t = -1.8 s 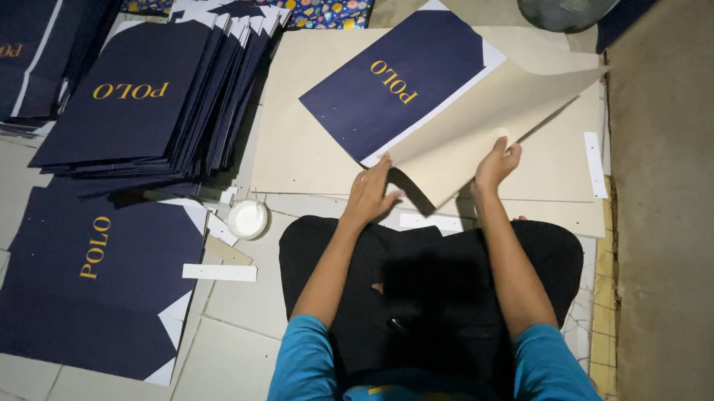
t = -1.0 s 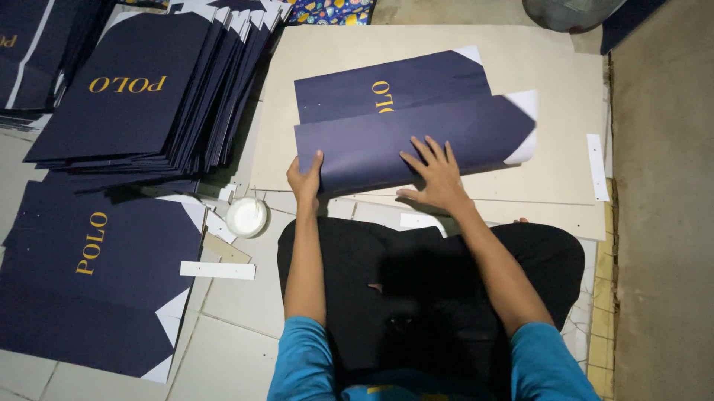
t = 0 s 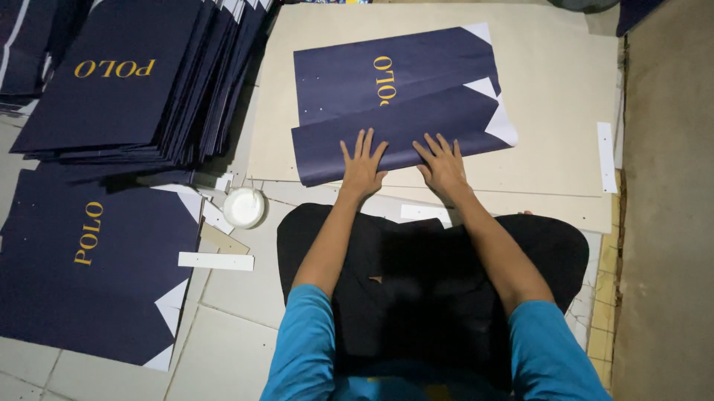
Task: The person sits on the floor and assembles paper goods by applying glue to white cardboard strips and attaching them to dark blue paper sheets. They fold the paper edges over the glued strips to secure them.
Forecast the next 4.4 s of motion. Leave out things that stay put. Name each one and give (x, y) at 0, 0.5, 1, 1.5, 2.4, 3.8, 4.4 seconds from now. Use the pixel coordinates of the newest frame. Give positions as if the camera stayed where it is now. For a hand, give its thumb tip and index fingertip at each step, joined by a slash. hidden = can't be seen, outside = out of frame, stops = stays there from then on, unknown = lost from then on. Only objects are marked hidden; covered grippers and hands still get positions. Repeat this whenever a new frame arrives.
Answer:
navy POLO paper bag sheet: (402, 109) (403, 105) (401, 111) (402, 115) (377, 118) (363, 111) (355, 110)
left hand: (387, 172)/(387, 142) (384, 160)/(392, 149) (391, 161)/(393, 163) (379, 160)/(387, 159) (371, 161)/(375, 161) (372, 160)/(383, 155) (353, 149)/(359, 146)
right hand: (418, 167)/(412, 144) (403, 162)/(405, 146) (401, 168)/(398, 161) (409, 169)/(402, 159) (420, 157)/(419, 153) (464, 156)/(454, 147) (496, 136)/(490, 133)

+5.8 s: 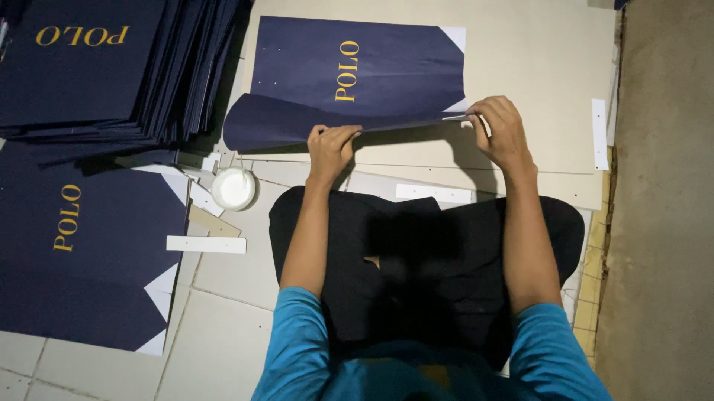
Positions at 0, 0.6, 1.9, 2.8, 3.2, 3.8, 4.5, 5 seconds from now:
navy POLO paper bag sheet: (355, 85) (355, 84) (356, 88) (375, 100) (408, 87) (429, 90) (441, 92) (445, 92)
left hand: (356, 131)/(363, 132) (357, 132)/(363, 133) (365, 135)/(368, 134) (379, 145)/(382, 142) (361, 139)/(351, 121) (370, 143)/(359, 129) (375, 144)/(372, 132) (382, 144)/(380, 141)
right hand: (468, 114)/(466, 115) (475, 110)/(477, 109) (443, 130)/(437, 123) (422, 147)/(411, 133) (468, 125)/(459, 114) (423, 138)/(420, 132) (396, 144)/(395, 136) (394, 145)/(392, 143)

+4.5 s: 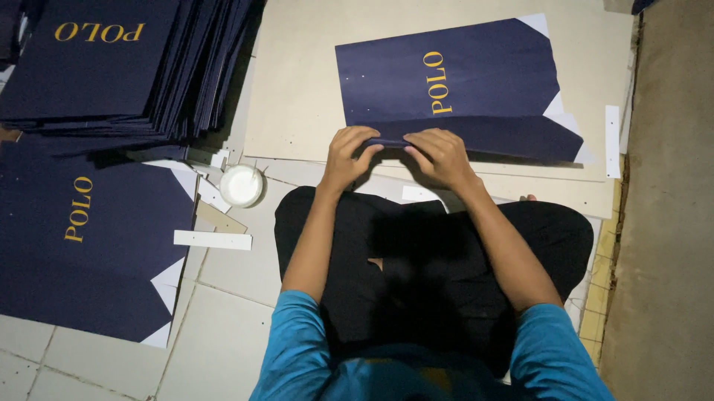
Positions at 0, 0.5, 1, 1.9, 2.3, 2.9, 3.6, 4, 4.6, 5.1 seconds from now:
navy POLO paper bag sheet: (452, 96) (455, 96) (456, 96) (460, 99) (463, 97) (451, 96) (455, 100) (440, 95) (431, 84) (452, 89)
left hand: (383, 146)/(380, 135) (391, 147)/(388, 143) (391, 146)/(391, 149) (393, 148)/(394, 149) (394, 147)/(393, 148) (361, 128)/(365, 132) (390, 145)/(391, 148) (345, 121)/(345, 121) (349, 123)/(347, 123) (393, 141)/(391, 139)
right hand: (405, 147)/(404, 139) (403, 148)/(400, 146) (398, 151)/(396, 148) (396, 152)/(396, 151) (397, 151)/(396, 150) (418, 139)/(417, 136) (396, 154)/(398, 151) (422, 136)/(422, 133) (432, 137)/(430, 133) (403, 149)/(402, 142)

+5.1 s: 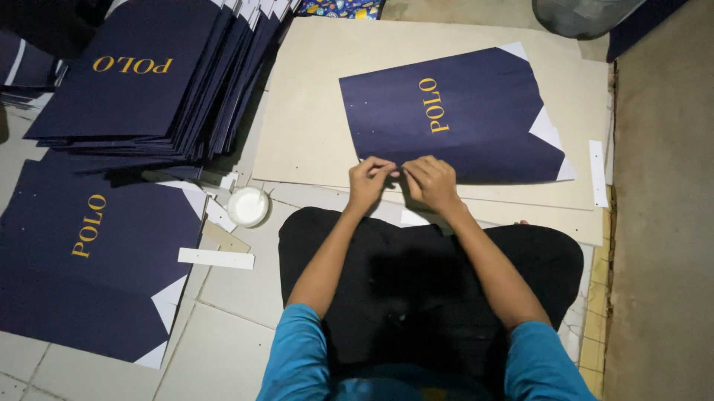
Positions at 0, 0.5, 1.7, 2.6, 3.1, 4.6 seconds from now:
navy POLO paper bag sheet: (448, 120) (439, 111) (436, 112) (445, 115) (451, 116) (450, 112)
left hand: (395, 166)/(393, 164) (365, 154)/(363, 155) (364, 152)/(362, 150) (369, 155)/(371, 151) (391, 165)/(392, 165) (364, 185)/(356, 167)
right hand: (405, 173)/(403, 167) (448, 152)/(447, 148) (458, 154)/(457, 148) (429, 161)/(427, 158) (413, 170)/(410, 169) (412, 190)/(410, 179)

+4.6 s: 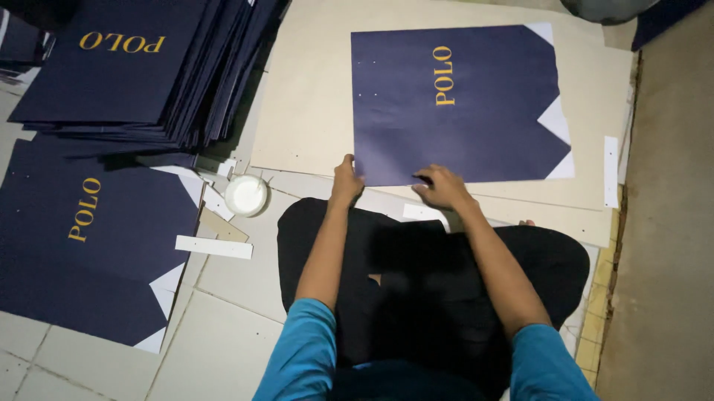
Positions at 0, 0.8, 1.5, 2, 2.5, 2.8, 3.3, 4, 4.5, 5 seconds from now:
navy POLO paper bag sheet: (457, 107) (443, 130) (441, 137) (435, 139) (421, 134) (404, 149) stops
thin glue applicator stick: (259, 183) (259, 183) (259, 183) (259, 183) (259, 183) (259, 183) (260, 178) (248, 178) stops
left hand: (364, 179)/(356, 159) (348, 219)/(362, 194) (346, 200)/(346, 194) (358, 210)/(352, 201) (353, 205)/(348, 209) (257, 205)/(253, 203) (252, 216)/(199, 217) (245, 203)/(202, 212) stops
right hand: (414, 188)/(412, 175) (427, 194)/(443, 177) (459, 229)/(474, 215) (407, 257)/(410, 228) (385, 208)/(387, 202) (271, 183)/(274, 162) (240, 186)/(242, 180) (225, 177)/(227, 169) (229, 178)/(225, 171) (227, 180)/(219, 172)

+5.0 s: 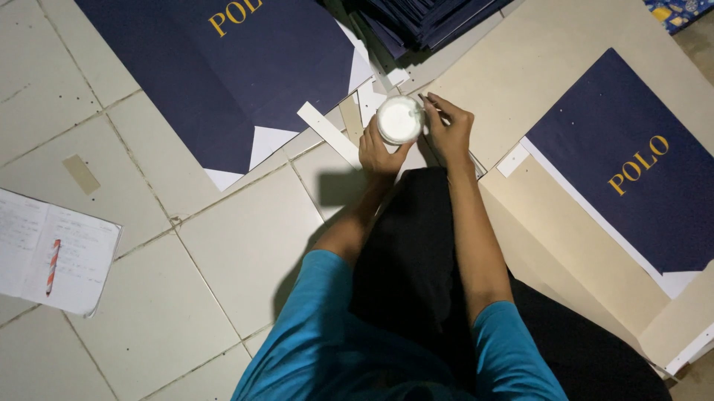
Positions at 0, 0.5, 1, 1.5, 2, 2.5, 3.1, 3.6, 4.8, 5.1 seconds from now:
navy POLO paper bag sheet: (600, 214) (600, 214) (630, 232) (612, 224) (606, 224) (603, 226) (600, 226) (605, 224) (602, 223) (599, 222)
thin glue applicator stick: (425, 106) (446, 102) (622, 155) (653, 210) (591, 163) (541, 164) (536, 166) (539, 165) (555, 177) (559, 182)
left hand: (417, 134)/(375, 115) (420, 142)/(381, 118) (526, 192)/(534, 167) (532, 273)/(521, 237) (523, 276)/(514, 246) (519, 266)/(515, 243) (515, 266)/(513, 242) (523, 265)/(517, 240) (514, 259)/(512, 237) (512, 257)/(508, 237)
right hand: (425, 104)/(428, 91) (474, 100)/(473, 99) (675, 175)/(678, 169) (695, 234)/(694, 230) (626, 176)/(629, 172) (568, 170)/(575, 167) (559, 169)/(566, 166) (563, 168)/(570, 165) (576, 182)/(583, 180) (583, 188)/(591, 185)

